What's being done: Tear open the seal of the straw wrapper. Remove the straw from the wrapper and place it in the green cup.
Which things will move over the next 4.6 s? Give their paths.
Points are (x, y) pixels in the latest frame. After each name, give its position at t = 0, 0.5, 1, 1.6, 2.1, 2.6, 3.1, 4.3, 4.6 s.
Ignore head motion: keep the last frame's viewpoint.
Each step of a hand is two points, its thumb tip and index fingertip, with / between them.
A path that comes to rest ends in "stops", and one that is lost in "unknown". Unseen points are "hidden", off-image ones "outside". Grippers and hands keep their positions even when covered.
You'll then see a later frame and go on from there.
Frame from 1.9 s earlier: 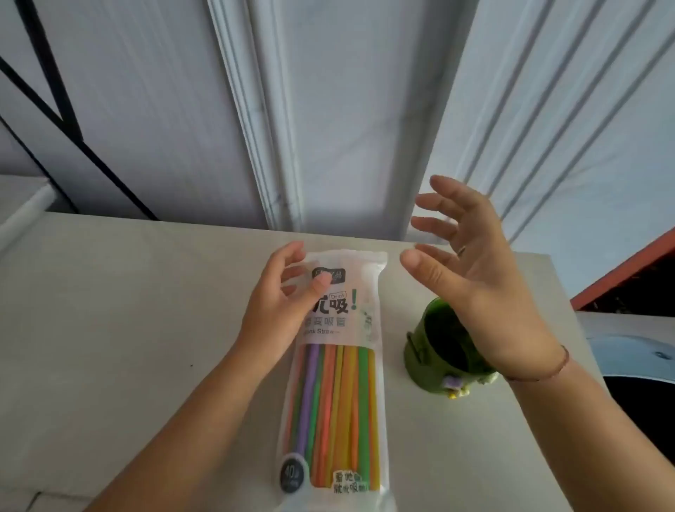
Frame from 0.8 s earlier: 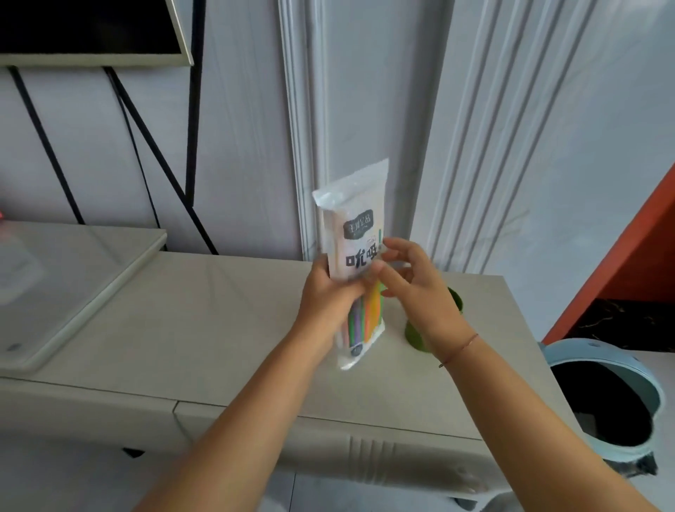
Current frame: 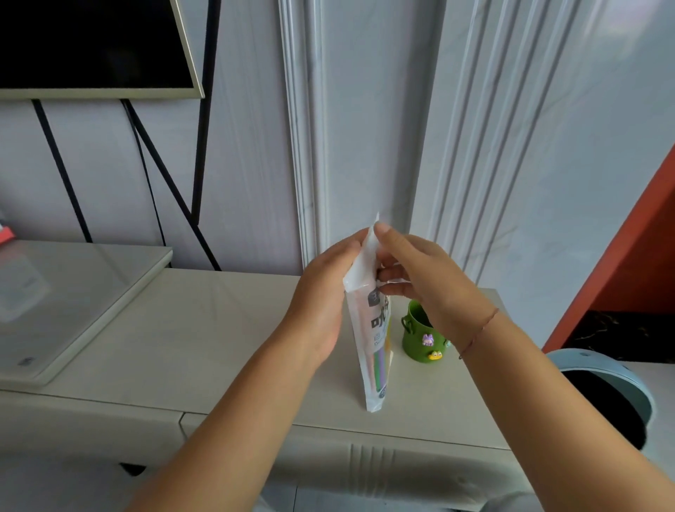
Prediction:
plastic straw package: (371, 317) (375, 323) (381, 327) (379, 320) (384, 319) (387, 309) (371, 280) (317, 247) (302, 247)
left hand: (362, 240)/(390, 238) (372, 244)/(385, 242) (379, 256)/(381, 272) (341, 253)/(343, 262) (368, 250)/(372, 266) (350, 234)/(349, 248) (373, 263)/(400, 316) (359, 277)/(341, 245) (361, 279)/(344, 249)
right hand: (375, 228)/(367, 259) (374, 239)/(368, 263) (383, 252)/(396, 265) (414, 248)/(430, 259) (411, 252)/(395, 258) (427, 236)/(406, 244) (422, 235)/(403, 223) (417, 308)/(417, 305) (406, 300)/(388, 291)

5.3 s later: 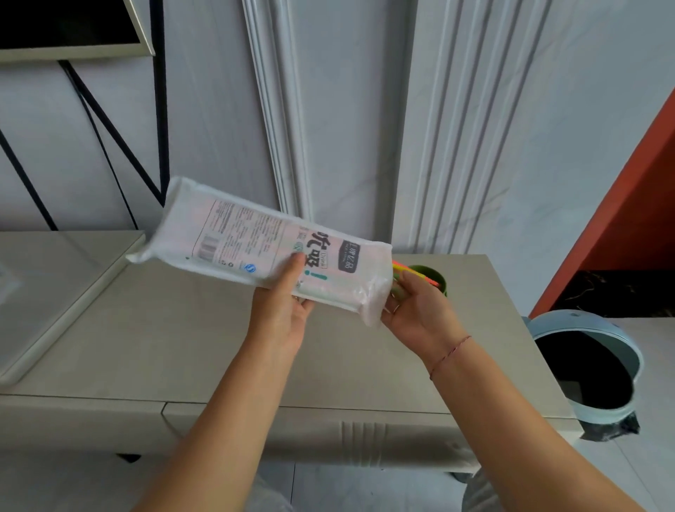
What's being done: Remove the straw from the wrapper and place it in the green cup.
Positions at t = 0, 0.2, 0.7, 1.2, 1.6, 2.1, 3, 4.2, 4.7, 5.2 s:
plastic straw package: (269, 248) (262, 274) (268, 285) (279, 277) (264, 284) (285, 287) (267, 287) (279, 292) (279, 292) (256, 300)
orange and yellow straws: (413, 273) (408, 261) (392, 261) (385, 257) (376, 266) (395, 261) (520, 256) (442, 270) stops
left hand: (308, 258)/(294, 235) (290, 269)/(284, 259) (286, 278)/(285, 268) (299, 271)/(298, 260) (277, 272)/(276, 268) (301, 277)/(295, 273) (289, 276)/(284, 272) (300, 282)/(293, 279) (304, 285)/(298, 275) (279, 286)/(274, 283)
right hand: (389, 275)/(383, 265) (400, 267)/(386, 265) (428, 255)/(413, 250) (383, 265)/(386, 263) (415, 267)/(410, 270) (407, 258)/(397, 253) (534, 247)/(520, 250) (407, 286)/(418, 278) (390, 299)/(381, 292) (414, 281)/(407, 280)

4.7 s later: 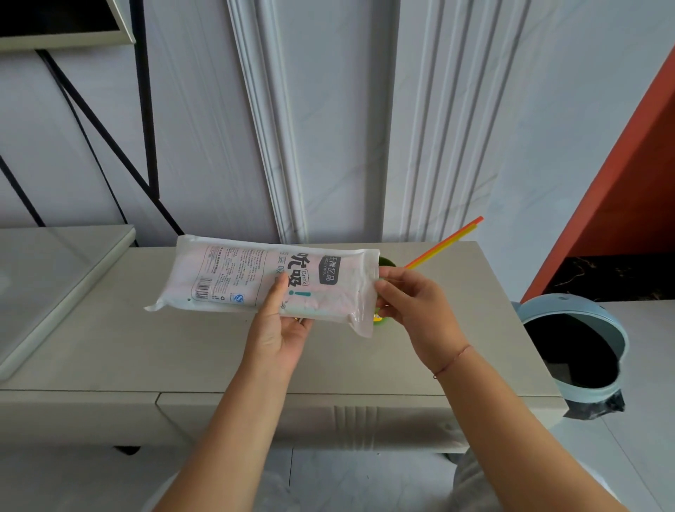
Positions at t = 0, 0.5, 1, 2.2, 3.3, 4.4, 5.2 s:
plastic straw package: (269, 281) (246, 289) (234, 296) (225, 304) (248, 296) (255, 288) (251, 254)
green and pink straws: (377, 280) (367, 275) (375, 272) (456, 236) (436, 239) (425, 246) (425, 246)
left hand: (293, 273)/(288, 263) (268, 274)/(265, 272) (255, 278)/(251, 279) (245, 285)/(245, 284) (267, 281)/(262, 279) (282, 279)/(271, 272) (303, 276)/(282, 244)
right hand: (378, 285)/(369, 278) (401, 266)/(395, 265) (406, 260)/(398, 258) (435, 229)/(429, 230) (405, 260)/(404, 260) (382, 283)/(374, 284) (372, 286)/(361, 277)

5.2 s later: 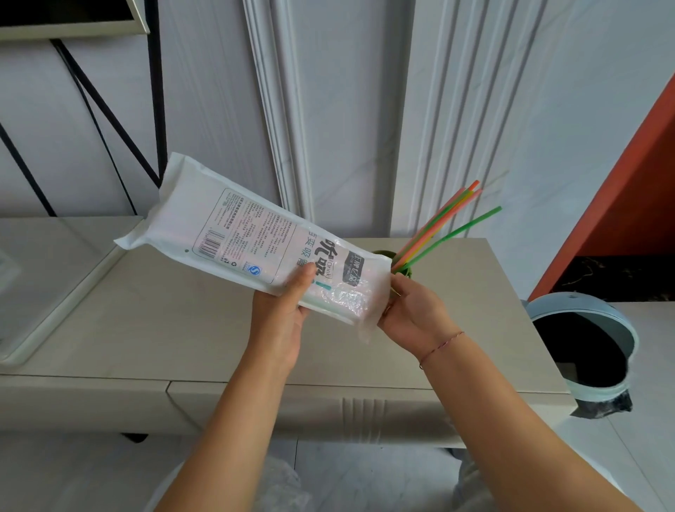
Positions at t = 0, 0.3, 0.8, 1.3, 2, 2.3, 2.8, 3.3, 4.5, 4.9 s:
plastic straw package: (264, 245) (259, 242) (262, 278) (258, 288) (260, 294) (243, 295) (247, 298) (233, 301) (247, 287) (257, 287)
pink and orange straws: hidden hidden (371, 274) (373, 269) (377, 271) (385, 267) (419, 264) (480, 243) (452, 253) (452, 253)
left hand: (315, 268)/(294, 236) (320, 272)/(300, 242) (301, 274)/(290, 263) (290, 276)/(281, 272) (290, 282)/(281, 281) (274, 280)/(266, 280) (280, 284)/(271, 282) (264, 282)/(258, 283) (287, 281)/(269, 270) (295, 282)/(281, 271)
right hand: (382, 280)/(371, 271) (379, 276)/(370, 267) (372, 278)/(372, 279) (399, 259)/(395, 264) (397, 259)/(390, 259) (412, 251)/(402, 252) (403, 256)/(396, 257) (453, 240)/(451, 243) (429, 260)/(389, 275) (378, 277)/(367, 281)

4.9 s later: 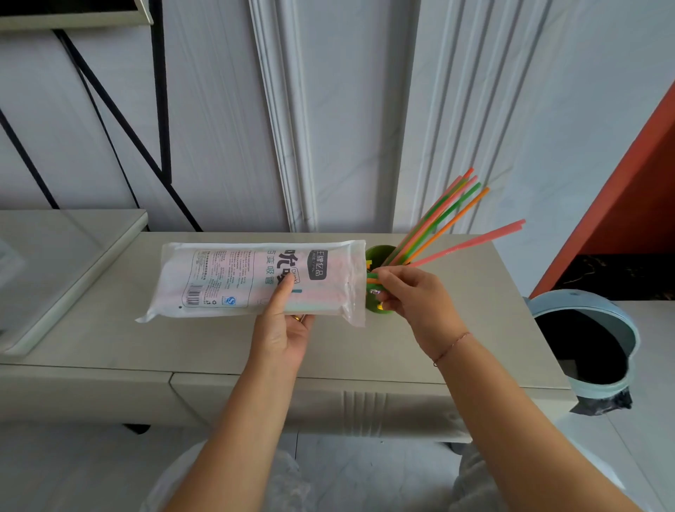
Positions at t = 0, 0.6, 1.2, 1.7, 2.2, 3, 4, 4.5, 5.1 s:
plastic straw package: (259, 280) (262, 285) (263, 291) (257, 294) (232, 297) (236, 295) (237, 295) (256, 289) (259, 263)
orange, green and blue straws: (373, 279) (376, 274) (389, 274) (411, 266) (467, 247) (527, 233) (466, 222) (440, 239) (444, 234)
left hand: (297, 275)/(284, 264) (296, 276)/(287, 271) (293, 279)/(280, 277) (288, 281)/(277, 279) (265, 279)/(257, 280) (270, 278)/(264, 278) (269, 279)/(260, 278) (289, 277)/(278, 275) (314, 279)/(295, 252)
right hand: (381, 271)/(370, 275) (381, 272)/(376, 272) (385, 269)/(377, 263) (401, 259)/(389, 257) (467, 234)/(459, 237) (518, 222)/(512, 223) (446, 224)/(442, 232) (411, 254)/(413, 263) (400, 275)/(374, 278)

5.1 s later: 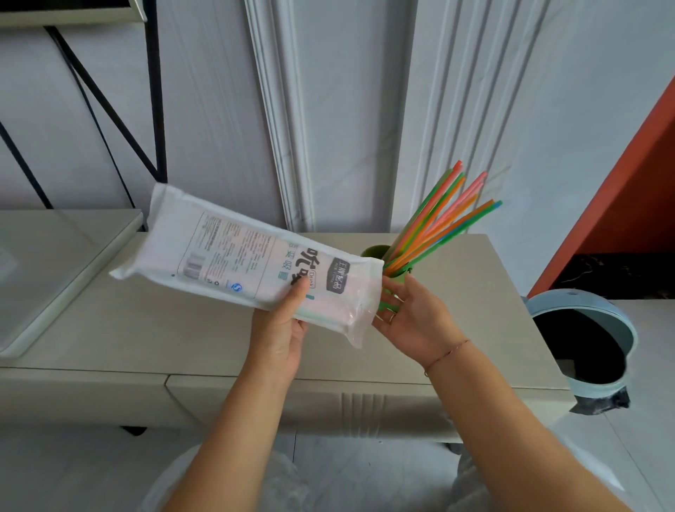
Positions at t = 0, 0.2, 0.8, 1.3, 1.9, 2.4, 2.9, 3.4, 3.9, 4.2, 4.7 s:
plastic straw package: (255, 264) (259, 255) (258, 293) (245, 299) (244, 300) (249, 300) (242, 297) (225, 307) (227, 307) (226, 304) (231, 301)
orange, pink and yellow straws: hidden hidden (366, 289) (366, 271) (372, 270) (365, 279) (383, 266) (427, 252) (479, 236) (488, 227) (484, 220)
left hand: (311, 280)/(292, 252) (318, 282)/(295, 249) (291, 289)/(282, 276) (277, 287)/(271, 282) (271, 283)/(266, 281) (283, 286)/(272, 282) (277, 283)/(265, 279) (261, 288)/(253, 288) (263, 288)/(253, 287) (262, 286)/(252, 285) (266, 284)/(255, 282)
right hand: (398, 275)/(372, 279) (379, 285)/(366, 273) (365, 282)/(362, 279) (408, 260)/(403, 265) (403, 249)/(393, 256) (386, 263)/(381, 259) (393, 252)/(390, 260) (453, 231)/(452, 240) (506, 213)/(507, 223) (510, 204)/(510, 214) (499, 198)/(495, 209)

